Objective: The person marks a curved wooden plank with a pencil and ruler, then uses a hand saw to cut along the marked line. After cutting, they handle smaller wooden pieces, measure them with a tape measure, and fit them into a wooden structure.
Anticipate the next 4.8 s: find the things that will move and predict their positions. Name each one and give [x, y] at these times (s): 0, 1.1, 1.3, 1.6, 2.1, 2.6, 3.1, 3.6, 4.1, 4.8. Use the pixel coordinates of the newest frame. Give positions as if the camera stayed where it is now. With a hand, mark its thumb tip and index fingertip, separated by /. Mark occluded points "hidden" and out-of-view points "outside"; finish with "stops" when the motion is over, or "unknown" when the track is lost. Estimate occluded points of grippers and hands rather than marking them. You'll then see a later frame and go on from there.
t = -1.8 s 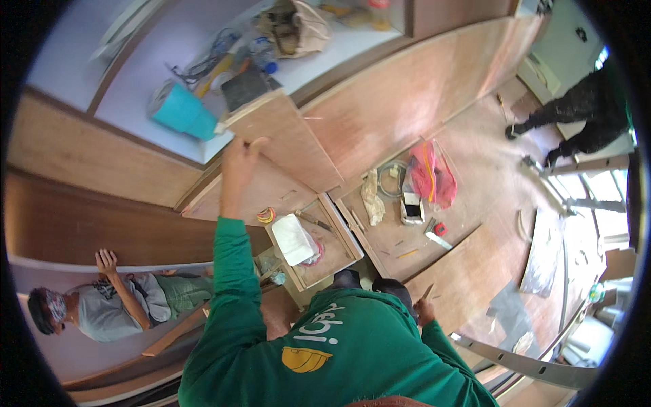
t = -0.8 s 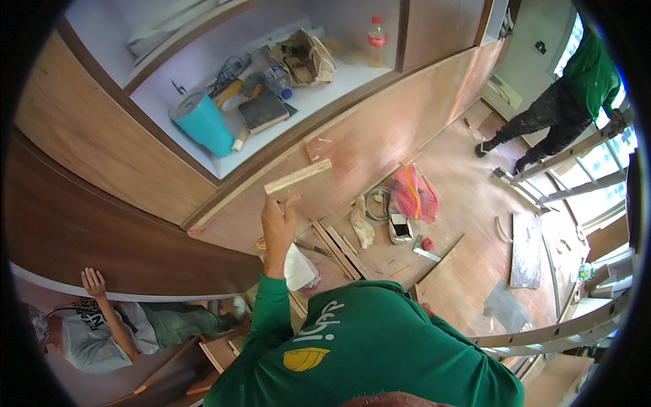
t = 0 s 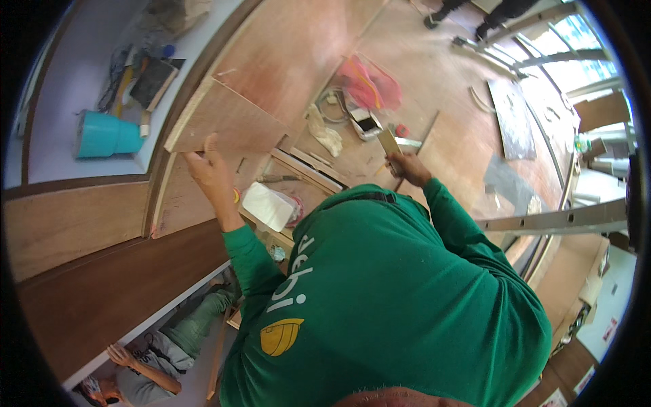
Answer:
rectangular plywood plank: [229, 124] [237, 138] [228, 143] [220, 136] [217, 116] [212, 121] [228, 113] [246, 113] [293, 151] [298, 157]
small wooden sanding block: [390, 144] [378, 129] [373, 136] [424, 186] [421, 183] [427, 194] [421, 183] [429, 194] [412, 171] [398, 121]
left hand: [212, 138]/[200, 139] [217, 150]/[206, 149] [210, 160]/[200, 161] [203, 149]/[193, 148] [194, 126]/[182, 124] [189, 131]/[176, 130] [208, 125]/[198, 123] [232, 127]/[222, 128] [287, 171]/[278, 163] [290, 181]/[281, 165]
right hand: [390, 154]/[386, 160] [397, 117]/[368, 135] [382, 143]/[375, 156] [416, 198]/[420, 194] [414, 190]/[416, 197] [421, 202]/[423, 209] [417, 190]/[420, 198] [421, 202]/[426, 209] [410, 178]/[413, 187] [392, 128]/[393, 123]

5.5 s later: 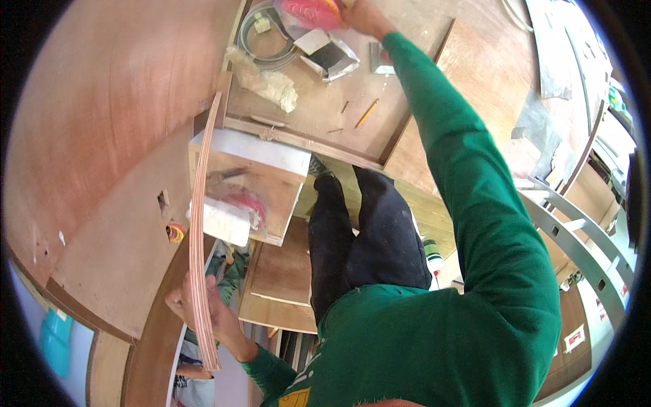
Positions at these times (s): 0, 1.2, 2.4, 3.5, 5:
rectangular plywood plank: [200, 229] [264, 230] [303, 171] [301, 174] [315, 162]
yellow pencil: [366, 113] hidden [250, 177] [218, 162] hidden
left hand: [211, 281]/[199, 288] [293, 258]/[260, 247] [262, 183]/[277, 165] [269, 184]/[279, 167] [238, 153]/[227, 147]
right hand: [327, 8]/[337, 11] [266, 148]/[275, 139] [286, 147]/[286, 139] [259, 111]/[278, 113] [265, 119]/[278, 117]

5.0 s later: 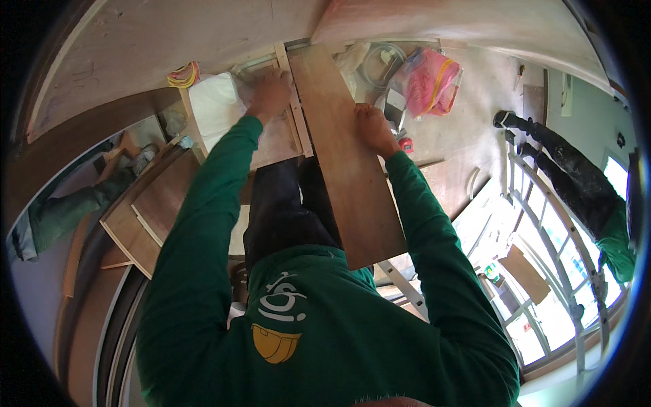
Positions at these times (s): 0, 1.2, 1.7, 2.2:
rectangular plywood plank: [346, 158] [337, 158] [334, 161] [330, 158]
yellow pencil: hidden hidden [352, 69] [335, 52]
left hand: [289, 90]/[287, 76] [296, 78]/[297, 94] stops
right hand: [359, 108]/[357, 113] [382, 84]/[372, 90] [356, 66]/[348, 68] [328, 52]/[330, 53]

